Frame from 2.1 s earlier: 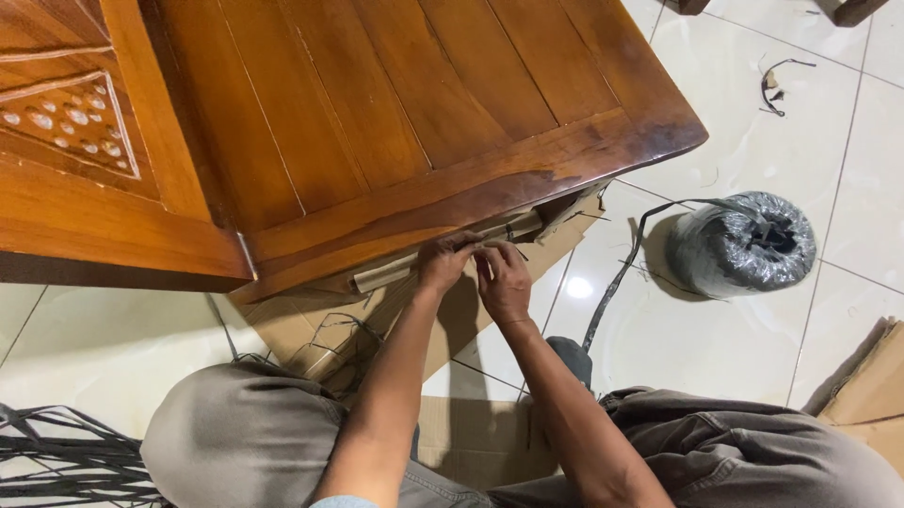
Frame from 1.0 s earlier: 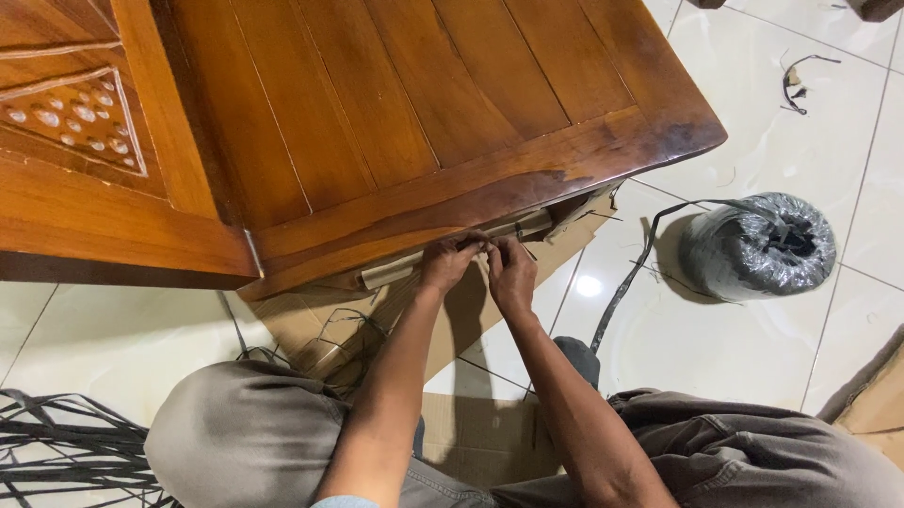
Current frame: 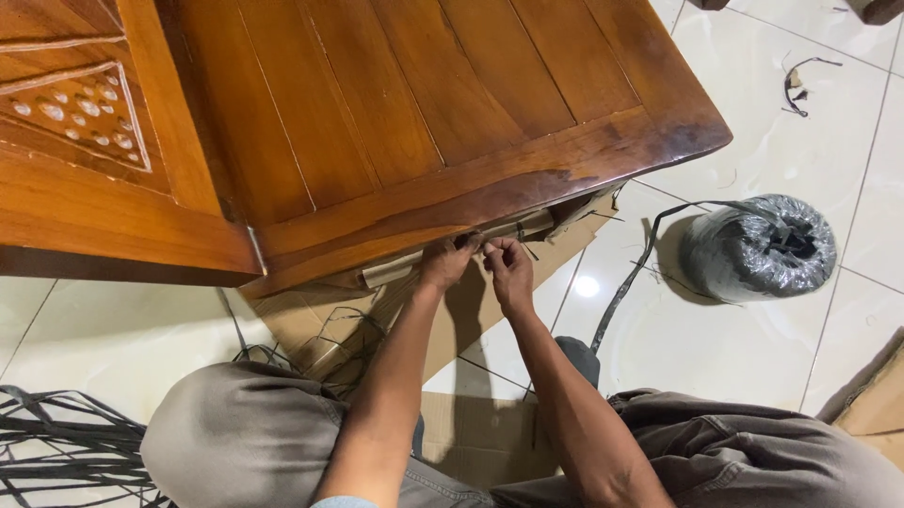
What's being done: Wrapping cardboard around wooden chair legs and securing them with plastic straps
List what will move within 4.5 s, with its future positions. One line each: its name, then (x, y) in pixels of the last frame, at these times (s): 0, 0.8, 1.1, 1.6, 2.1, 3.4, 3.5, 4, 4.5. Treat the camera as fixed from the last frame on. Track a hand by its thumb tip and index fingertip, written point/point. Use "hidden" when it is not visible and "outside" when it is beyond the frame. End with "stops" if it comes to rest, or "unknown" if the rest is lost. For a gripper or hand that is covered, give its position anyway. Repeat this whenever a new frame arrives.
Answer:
left hand: (480, 239)/(455, 260) (464, 245)/(466, 233) (461, 254)/(464, 238) (463, 249)/(468, 233) (468, 243)/(472, 229) (472, 241)/(452, 258) (466, 246)/(451, 258) (465, 258)/(462, 253) (474, 252)/(461, 252)

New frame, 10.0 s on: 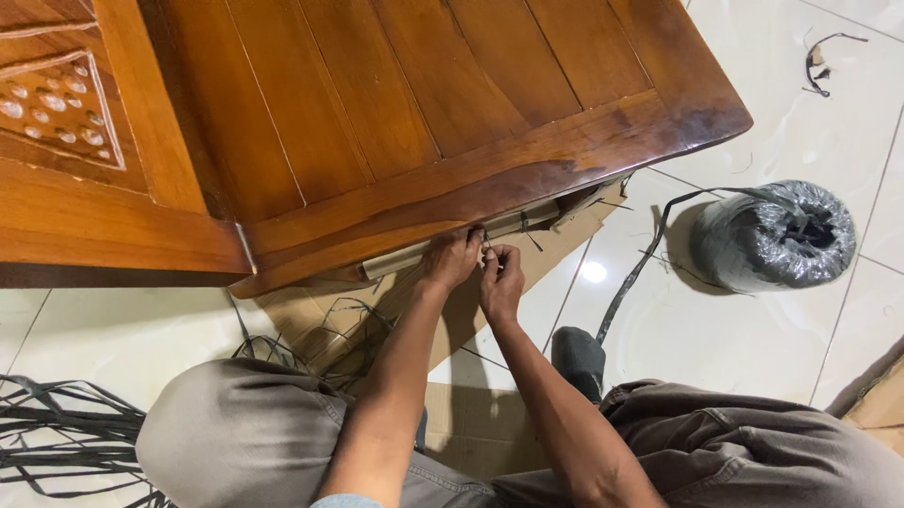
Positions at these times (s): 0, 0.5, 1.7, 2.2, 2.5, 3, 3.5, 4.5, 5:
short black plastic strap: (484, 241) (484, 237) (480, 215) stops
thin black plastic strap: (350, 320) (350, 320) (350, 320) (336, 313) (338, 307) (381, 298) (412, 294) (458, 275) (440, 240)
left hand: (479, 242)/(470, 245) (480, 238)/(474, 239) (388, 308)/(389, 292) (389, 329)/(389, 322) (383, 305)/(387, 304) (385, 278)/(383, 274) (420, 266)/(415, 262) (435, 238)/(436, 219) (434, 232)/(433, 225)
right hand: (494, 254)/(492, 253) (481, 255)/(482, 254) (441, 304)/(443, 296) (435, 309)/(435, 300) (437, 309)/(439, 301) (432, 300)/(430, 299) (432, 293)/(436, 299) (491, 278)/(493, 286) (457, 245)/(455, 248)

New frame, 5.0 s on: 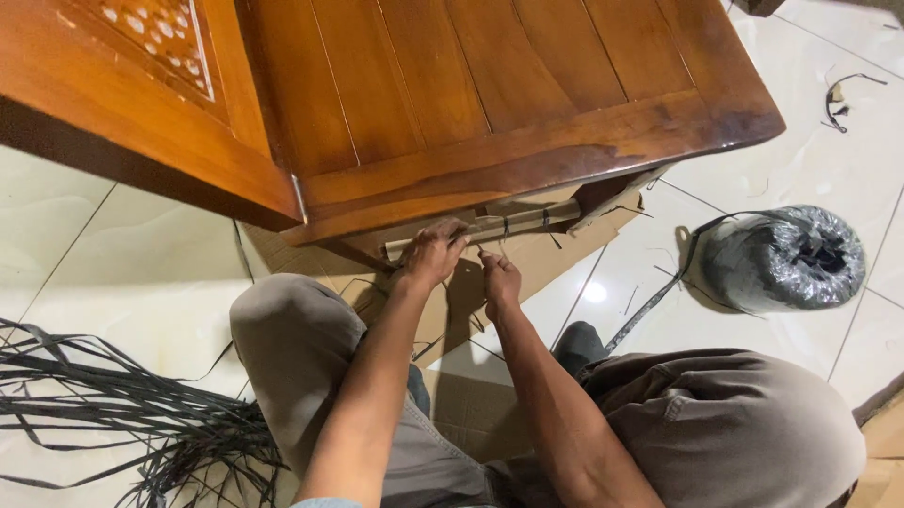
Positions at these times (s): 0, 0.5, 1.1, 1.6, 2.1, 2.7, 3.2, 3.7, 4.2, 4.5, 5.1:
left hand: (466, 240)/(465, 233) (429, 274)/(432, 237) (457, 241)/(443, 230) (459, 238)/(444, 242) (473, 243)/(454, 245) (470, 247)/(460, 250) (458, 246)/(462, 234) (467, 252)/(471, 238) (467, 249)/(467, 242) (472, 231)/(459, 248) (476, 236)/(478, 236)
right hand: (484, 255)/(481, 258) (479, 238)/(481, 251) (475, 235)/(476, 246) (472, 245)/(470, 256) (483, 235)/(481, 244) (482, 212)/(482, 207) (493, 230)/(490, 242) (469, 261)/(479, 234) (479, 252)/(477, 253) (482, 245)/(481, 253) (482, 262)/(486, 265)

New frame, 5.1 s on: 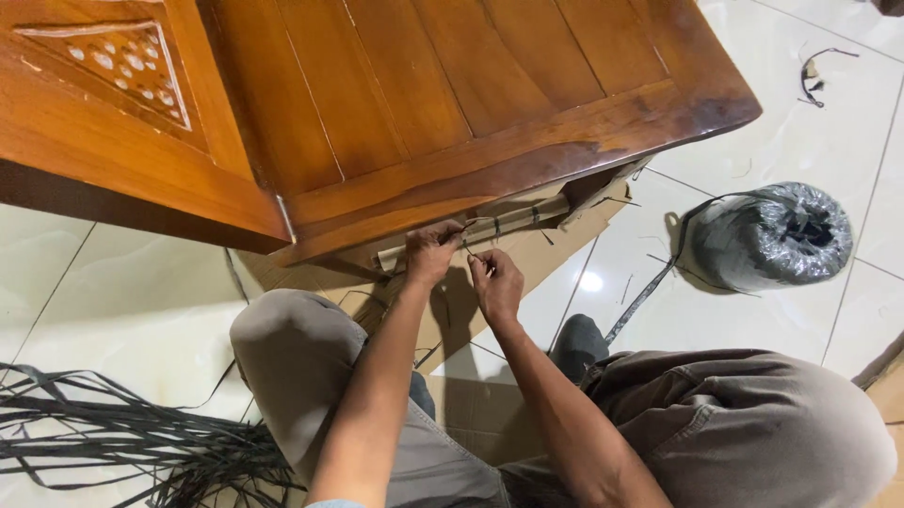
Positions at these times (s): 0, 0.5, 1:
right hand: (472, 260)/(475, 263) (468, 252)/(468, 253) (482, 244)/(485, 244)

